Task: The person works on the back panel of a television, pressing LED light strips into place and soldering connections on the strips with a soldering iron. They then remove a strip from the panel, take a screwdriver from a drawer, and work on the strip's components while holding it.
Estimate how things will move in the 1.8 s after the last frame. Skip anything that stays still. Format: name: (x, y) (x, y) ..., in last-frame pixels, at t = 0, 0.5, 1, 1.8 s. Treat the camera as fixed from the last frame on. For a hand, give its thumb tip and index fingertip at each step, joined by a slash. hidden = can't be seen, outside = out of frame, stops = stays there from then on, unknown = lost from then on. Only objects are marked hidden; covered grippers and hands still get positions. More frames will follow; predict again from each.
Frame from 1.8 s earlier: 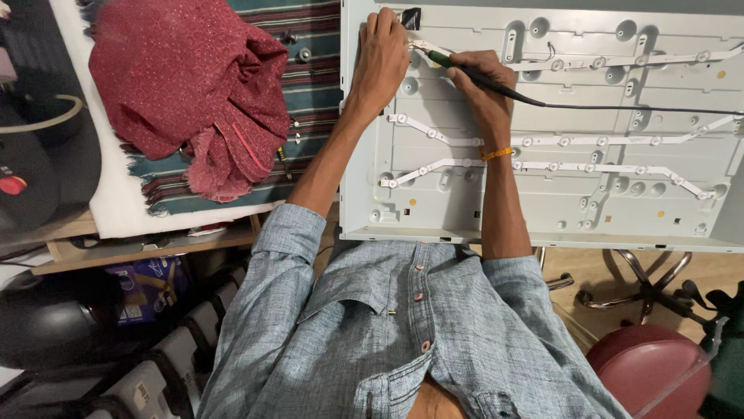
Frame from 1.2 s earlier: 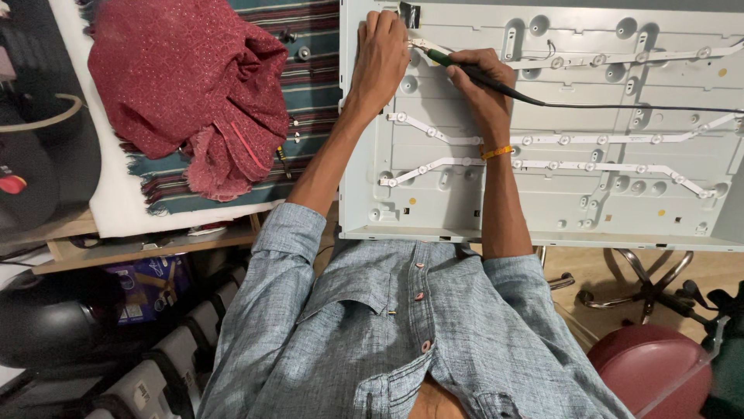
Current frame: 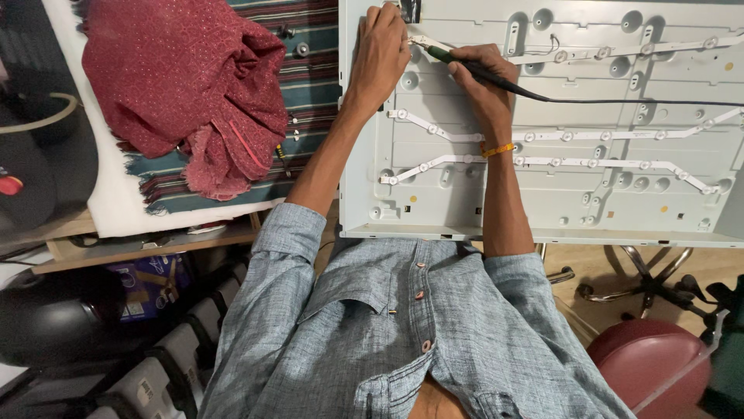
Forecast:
green and black soldering iron: (466, 65) (466, 67) (465, 68) (489, 61)
right hand: (451, 66)/(453, 54) (450, 72)/(452, 57) (448, 72)/(452, 57) (494, 55)/(479, 40)

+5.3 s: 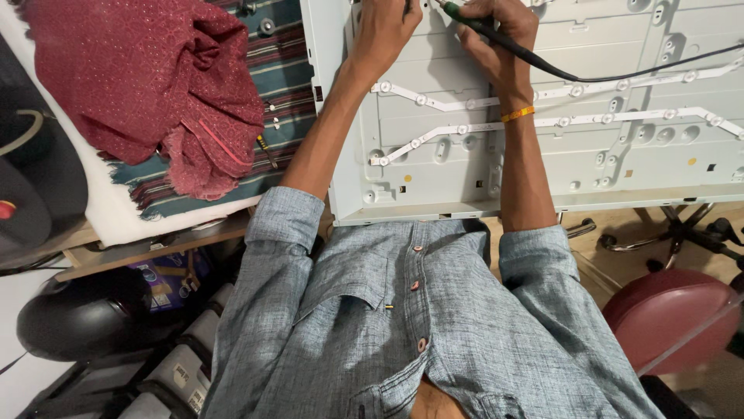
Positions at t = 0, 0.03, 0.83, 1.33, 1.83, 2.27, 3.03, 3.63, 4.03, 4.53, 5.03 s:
green and black soldering iron: (485, 30) (485, 30) (485, 29) (487, 31) (489, 31) (513, 19) (497, 19) stops
right hand: (462, 26)/(467, 15) (462, 26)/(467, 14) (467, 27)/(467, 14) (468, 31)/(464, 21) (465, 23)/(466, 15) (489, 10)/outside (471, 15)/outside stops

